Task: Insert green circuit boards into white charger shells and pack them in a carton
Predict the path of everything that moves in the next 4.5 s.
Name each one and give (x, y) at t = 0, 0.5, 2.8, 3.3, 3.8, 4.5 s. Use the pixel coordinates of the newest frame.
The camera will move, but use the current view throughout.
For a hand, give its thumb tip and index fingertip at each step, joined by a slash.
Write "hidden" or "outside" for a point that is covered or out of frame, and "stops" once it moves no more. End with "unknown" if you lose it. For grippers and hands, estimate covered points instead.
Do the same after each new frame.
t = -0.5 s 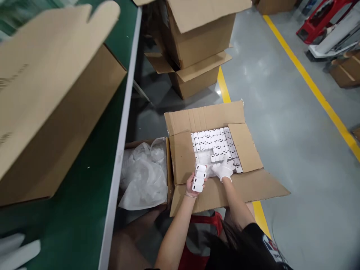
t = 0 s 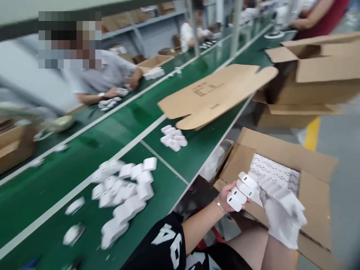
short stack of white charger shells: (241, 192) (69, 257) hidden hidden hidden hidden
row of white charger shells: (231, 193) (159, 182) hidden hidden hidden hidden
left hand: (235, 180)/(250, 185) (61, 239)/(89, 218) (236, 162)/(231, 160) (237, 165)/(229, 159) (238, 162)/(233, 160) (240, 164)/(240, 166)

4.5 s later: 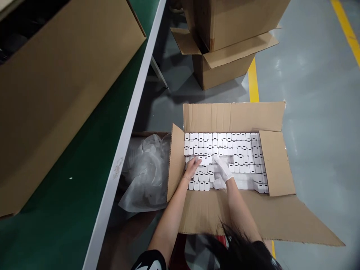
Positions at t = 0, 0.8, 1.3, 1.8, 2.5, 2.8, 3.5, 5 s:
bunch of white charger shells: (207, 165) (207, 166) (208, 166) (207, 170) (223, 200) hidden hidden hidden
left hand: (201, 159)/(203, 159) (200, 156)/(202, 158) (199, 156)/(200, 155) (200, 157)/(205, 160) (198, 190)/(208, 182) unknown

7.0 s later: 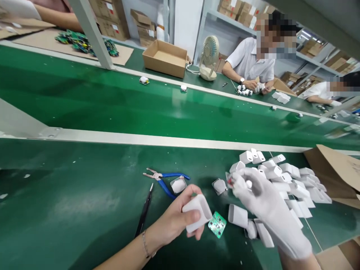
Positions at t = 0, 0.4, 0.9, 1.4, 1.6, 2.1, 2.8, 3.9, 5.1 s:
white charger shell: (197, 213) (210, 213) (210, 210) (208, 211) (205, 218) (199, 214) (192, 214) (193, 220) (223, 134)
circuit board with white pad: (234, 181) (220, 238) (217, 238) (212, 236) (206, 240) (203, 227) (199, 221) hidden hidden
left hand: (200, 212)/(203, 202) (205, 228)/(207, 216) (208, 226)/(209, 217) (205, 220)/(211, 218) (203, 218)/(210, 223) (203, 208)/(206, 218) (204, 207)/(204, 220) (208, 209)/(203, 218) (200, 198)/(207, 202)
right hand: (232, 180)/(231, 179) (232, 249)/(230, 228) (230, 256)/(225, 231) (217, 250)/(215, 212) (205, 231)/(206, 199) (202, 249)/(203, 224) (201, 261)/(205, 213) (195, 257)/(198, 223) (224, 134)/(221, 127)

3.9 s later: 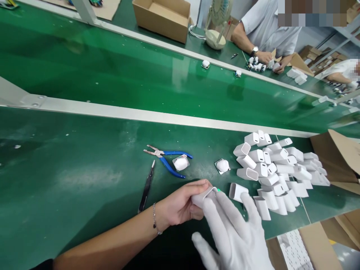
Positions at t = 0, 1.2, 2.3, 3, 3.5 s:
white charger shell: (204, 198) (230, 114) (268, 120) stops
white charger shell: (242, 149) (242, 149) (200, 187) (203, 193) (206, 200)
circuit board with white pad: (222, 166) (222, 166) (220, 169) (225, 185) (216, 198)
left hand: (212, 186)/(206, 194) (205, 175)/(211, 180) (212, 195)/(208, 182) (201, 194)/(211, 184) (201, 200)/(214, 192)
right hand: (198, 228)/(202, 199) (232, 112)/(229, 104) (220, 170)/(219, 165) (225, 189)/(225, 177) (221, 208)/(218, 194)

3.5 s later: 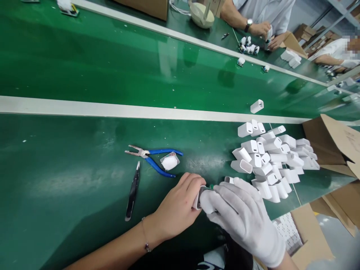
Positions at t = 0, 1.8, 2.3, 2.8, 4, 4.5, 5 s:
white charger shell: (199, 197) hidden hidden (209, 211) (209, 229) (220, 227) (230, 226)
circuit board with white pad: (207, 200) hidden hidden hidden (218, 233) (215, 225) (212, 218)
right hand: (213, 208)/(210, 194) (196, 185)/(202, 183) unknown

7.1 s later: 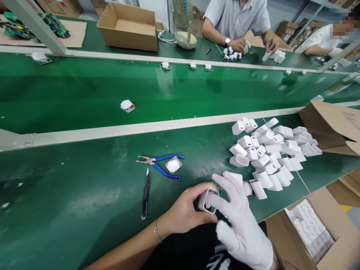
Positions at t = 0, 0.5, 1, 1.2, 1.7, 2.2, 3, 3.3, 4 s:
white charger shell: (208, 200) (196, 186) (206, 115) (209, 96) stops
circuit board with white pad: (211, 201) (204, 186) hidden hidden hidden hidden hidden hidden hidden
green circuit board: (221, 187) (221, 187) (214, 189) (214, 189) (214, 187) (217, 190) (226, 187) hidden hidden
circuit board with white pad: (128, 106) (128, 106) (128, 106) (145, 84) (187, 114) (207, 159) (309, 183) (262, 196) (249, 207)
white charger shell: (236, 178) (236, 178) (236, 178) (236, 178) (236, 178) (236, 178) (225, 180) (219, 192) (225, 203)
left hand: (222, 223)/(219, 195) (212, 199)/(196, 171) (204, 196)/(204, 171) unknown
right hand: (220, 231)/(206, 200) (201, 189)/(196, 174) (190, 101)/(190, 92) (167, 108)/(153, 102) (179, 130)/(194, 130) (204, 169)/(204, 157) (291, 184)/(282, 173) (255, 200)/(257, 188) (258, 212)/(254, 200)

